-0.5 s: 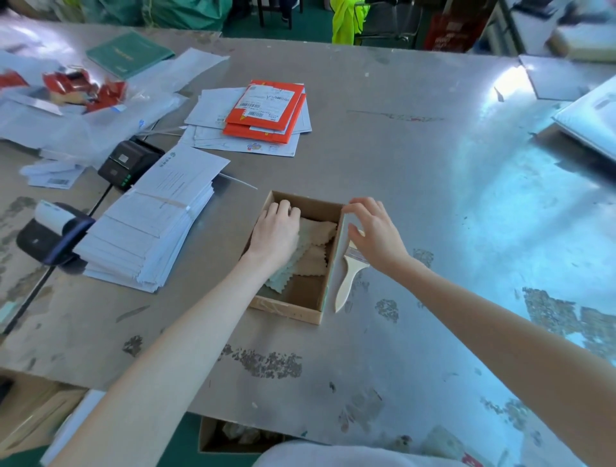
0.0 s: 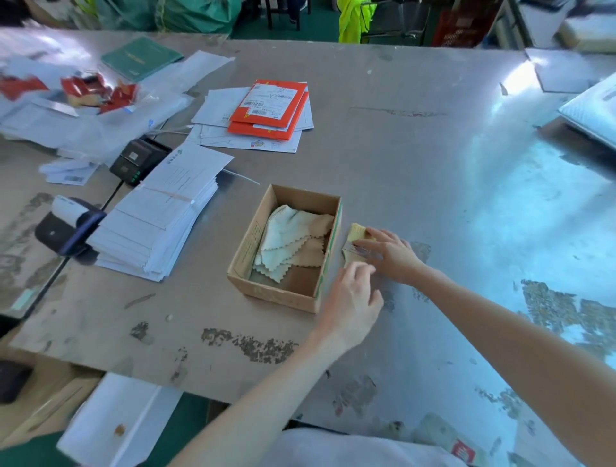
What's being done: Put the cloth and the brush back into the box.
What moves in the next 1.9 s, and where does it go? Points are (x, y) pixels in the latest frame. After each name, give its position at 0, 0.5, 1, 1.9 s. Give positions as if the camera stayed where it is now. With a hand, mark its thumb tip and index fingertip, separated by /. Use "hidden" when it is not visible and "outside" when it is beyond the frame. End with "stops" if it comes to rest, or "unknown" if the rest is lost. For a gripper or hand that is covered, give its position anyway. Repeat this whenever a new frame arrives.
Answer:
small wooden-handled brush: (353, 256) (364, 274) (372, 243) (287, 239)
left hand: (376, 287)/(373, 265) (354, 303)/(357, 280) (363, 267)/(363, 251) (278, 254)/(282, 252)
right hand: (365, 259)/(353, 240) (390, 281)/(375, 265) (386, 234)/(387, 219) (304, 233)/(300, 228)

